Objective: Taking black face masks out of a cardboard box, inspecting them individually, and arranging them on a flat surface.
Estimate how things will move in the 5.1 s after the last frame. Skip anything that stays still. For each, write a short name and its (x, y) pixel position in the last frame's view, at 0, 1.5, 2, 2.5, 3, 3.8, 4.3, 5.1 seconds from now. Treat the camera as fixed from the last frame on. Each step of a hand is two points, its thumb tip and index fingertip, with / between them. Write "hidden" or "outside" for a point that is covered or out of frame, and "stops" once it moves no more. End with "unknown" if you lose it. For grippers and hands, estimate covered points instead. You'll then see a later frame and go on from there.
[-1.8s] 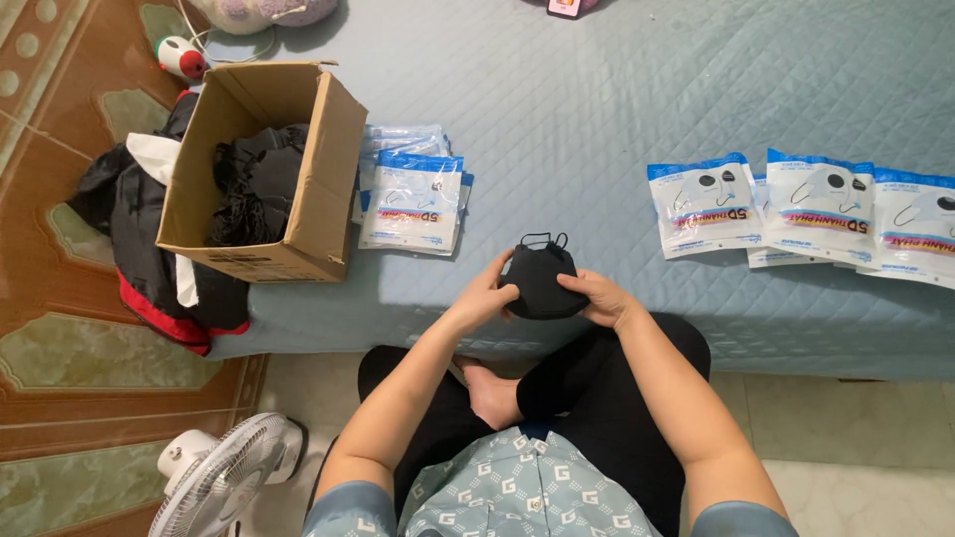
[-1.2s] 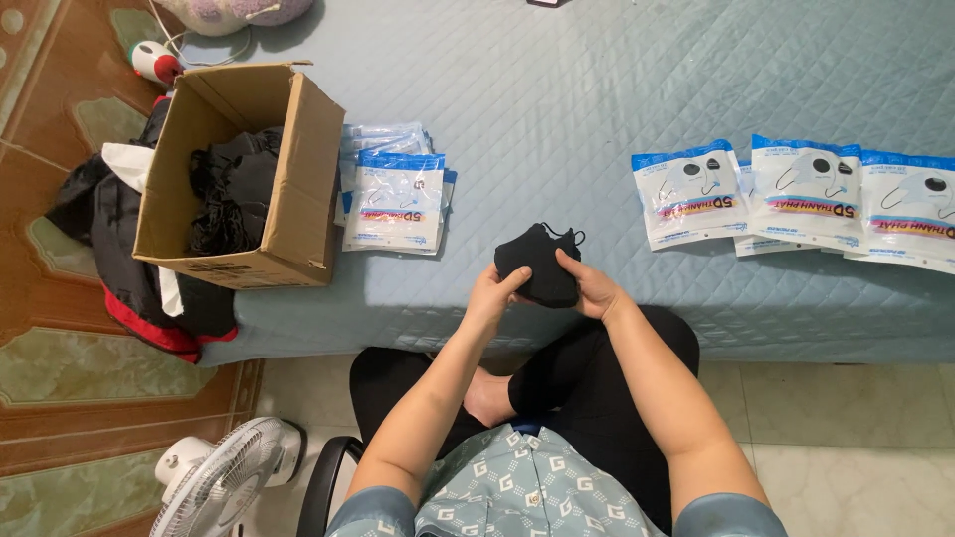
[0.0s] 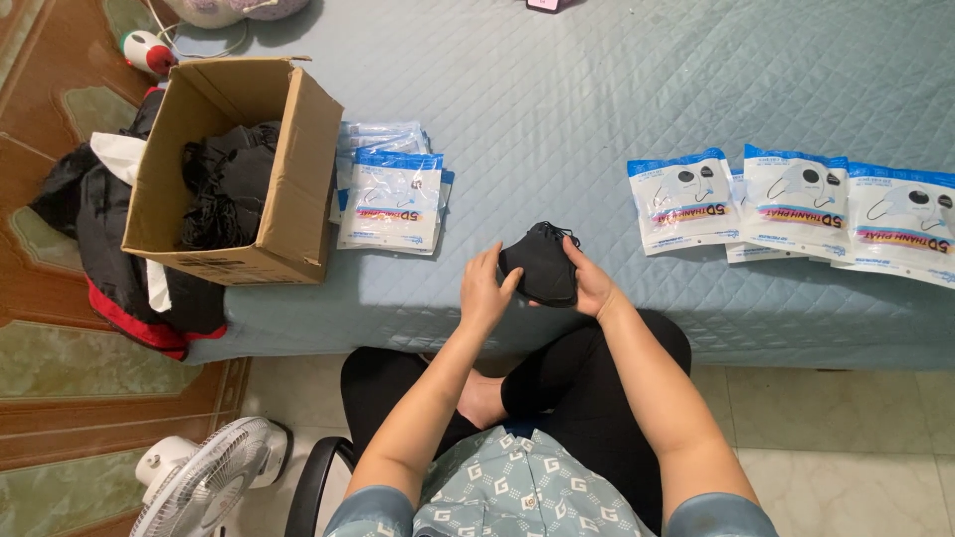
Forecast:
stack of black face masks: (540, 265) (570, 239) (567, 243) (566, 246) (553, 252) (577, 246) (574, 242) (565, 246)
black face mask: hidden hidden hidden hidden hidden (517, 241) (499, 250) (499, 250)
left hand: (519, 268)/(500, 242) (474, 252)/(472, 238) (475, 254)/(475, 241) (474, 254)/(472, 240) (503, 250)/(491, 234) (482, 240)/(483, 236) (471, 249)/(472, 244) (473, 251)/(474, 243)
right hand: (570, 232)/(533, 249) (605, 223)/(572, 222) (601, 226)/(569, 229) (584, 235)/(564, 240) (568, 251)/(554, 245) (582, 235)/(566, 239) (592, 226)/(574, 232) (592, 230)/(566, 240)

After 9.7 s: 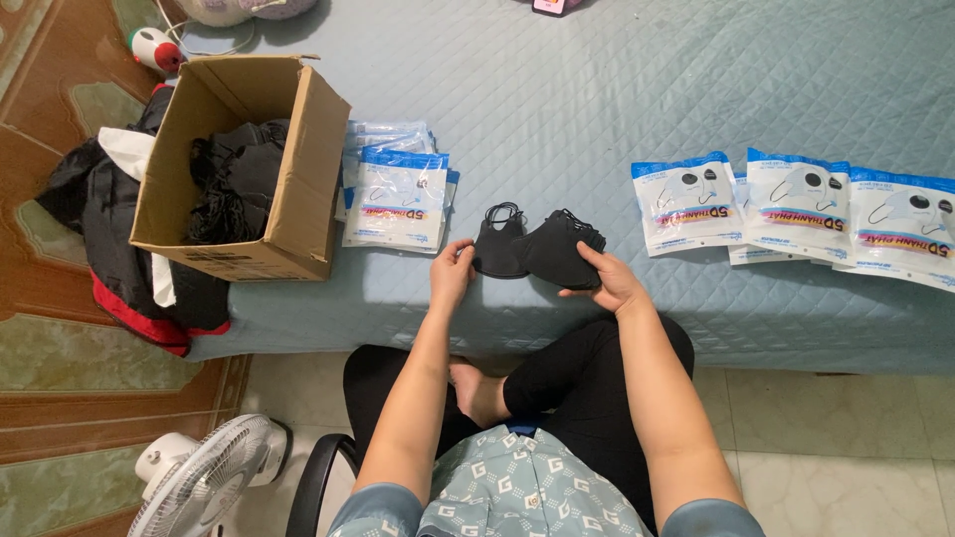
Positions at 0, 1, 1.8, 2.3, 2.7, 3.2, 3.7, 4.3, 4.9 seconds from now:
black face mask: hidden hidden hidden hidden hidden hidden (517, 227) (503, 252) (503, 252)
left hand: (470, 250)/(474, 244) (470, 251)/(474, 243) (470, 251)/(473, 244) (481, 249)/(482, 242) (518, 258)/(506, 241) (512, 258)/(512, 255) (479, 236)/(481, 229) (473, 253)/(474, 244) (473, 254)/(476, 246)
right hand: (581, 241)/(567, 249) (579, 243)/(567, 250) (578, 244)/(564, 252) (575, 245)/(562, 252) (573, 245)/(560, 252) (570, 246)/(557, 252) (579, 241)/(567, 243) (592, 231)/(581, 235) (592, 232)/(577, 240)

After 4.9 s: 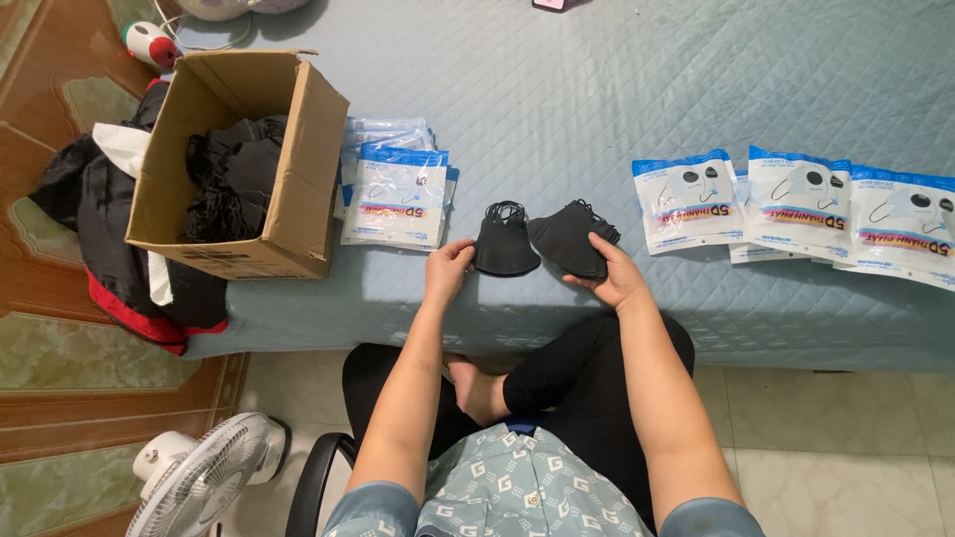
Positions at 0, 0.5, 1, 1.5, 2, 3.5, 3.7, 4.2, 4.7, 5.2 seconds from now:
stack of black face masks: (571, 240) (567, 243) (565, 244) (564, 245) (564, 245) (563, 245) (562, 245) (562, 245) (556, 249) (554, 251)
left hand: (472, 251)/(475, 243) (472, 252)/(475, 244) (473, 251)/(475, 243) (473, 252)/(476, 244) (473, 252)/(475, 243) (472, 252)/(476, 243) (473, 253)/(476, 244) (467, 247)/(469, 238) (512, 256)/(501, 236) (511, 255)/(506, 252)
right hand: (591, 230)/(576, 237) (592, 228)/(572, 238) (589, 232)/(569, 241) (586, 234)/(571, 241) (585, 236)/(572, 244) (581, 240)/(571, 241) (581, 241)/(572, 240) (580, 242)/(570, 238) (574, 246)/(564, 243) (571, 248)/(562, 246)

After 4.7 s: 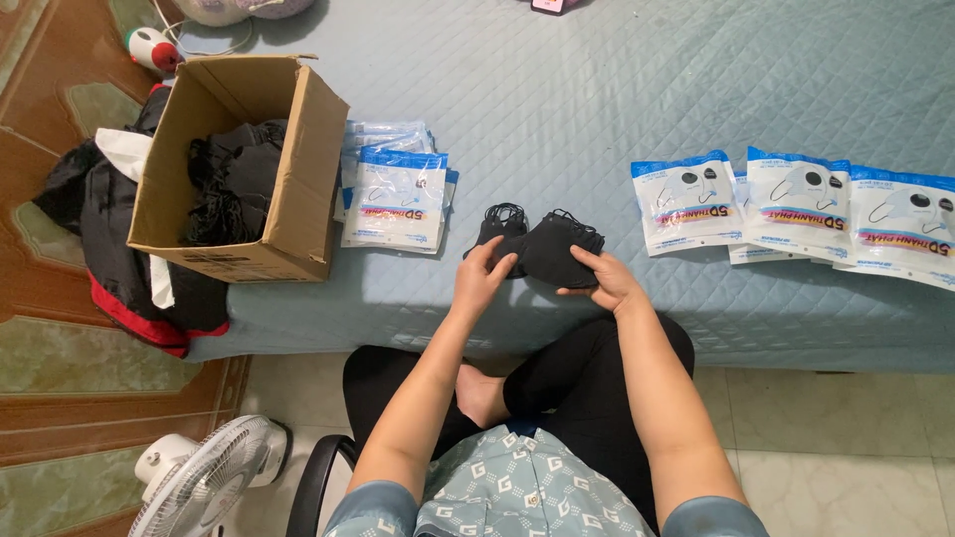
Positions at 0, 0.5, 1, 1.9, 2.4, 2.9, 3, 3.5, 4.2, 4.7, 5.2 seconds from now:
stack of black face masks: (557, 251) (555, 253) (579, 243) (576, 243) (574, 243) stops
black face mask: hidden hidden (510, 227) (502, 250) stops
left hand: (513, 257)/(501, 238) (512, 257)/(507, 254) (469, 236)/(466, 232) (469, 253)/(471, 247) stops
right hand: (575, 247)/(565, 245) (572, 250)/(563, 248) (588, 236)/(578, 240) stops

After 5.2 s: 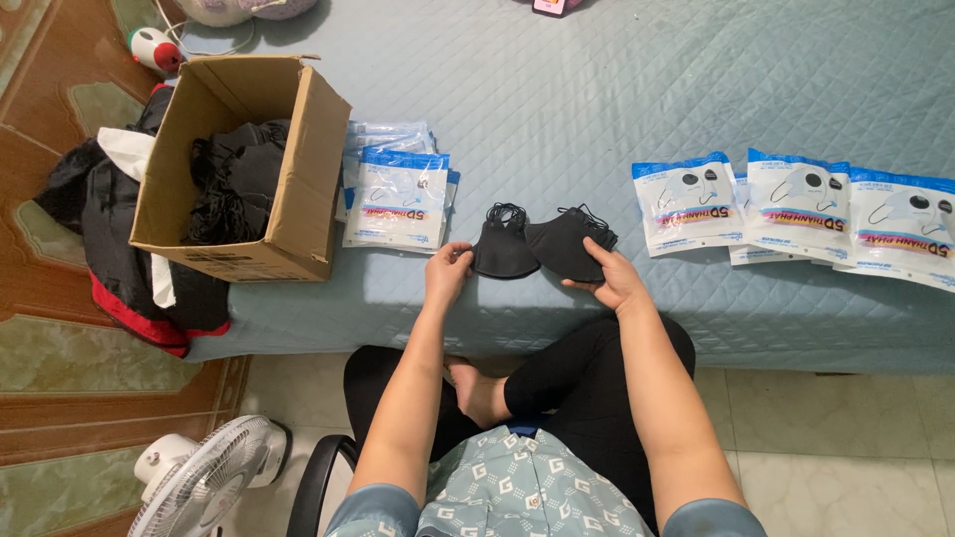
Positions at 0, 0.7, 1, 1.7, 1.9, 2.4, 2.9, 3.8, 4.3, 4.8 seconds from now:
black face mask: hidden hidden hidden hidden hidden hidden (535, 242) (507, 248) stops
left hand: (471, 255)/(471, 247) (471, 255)/(472, 249) (470, 255)/(472, 248) (476, 250)/(479, 242) (511, 252)/(501, 233) (525, 258)/(516, 242) (499, 243)/(496, 240) (475, 250)/(474, 241) stops
right hand: (587, 236)/(576, 245) (587, 238)/(576, 243) (586, 237)/(576, 241) (583, 239)/(572, 240) (578, 244)/(569, 243) (574, 247)/(565, 247) (576, 244)/(568, 241) (597, 232)/(593, 229) (595, 234)/(589, 233) (591, 235)/(581, 237)

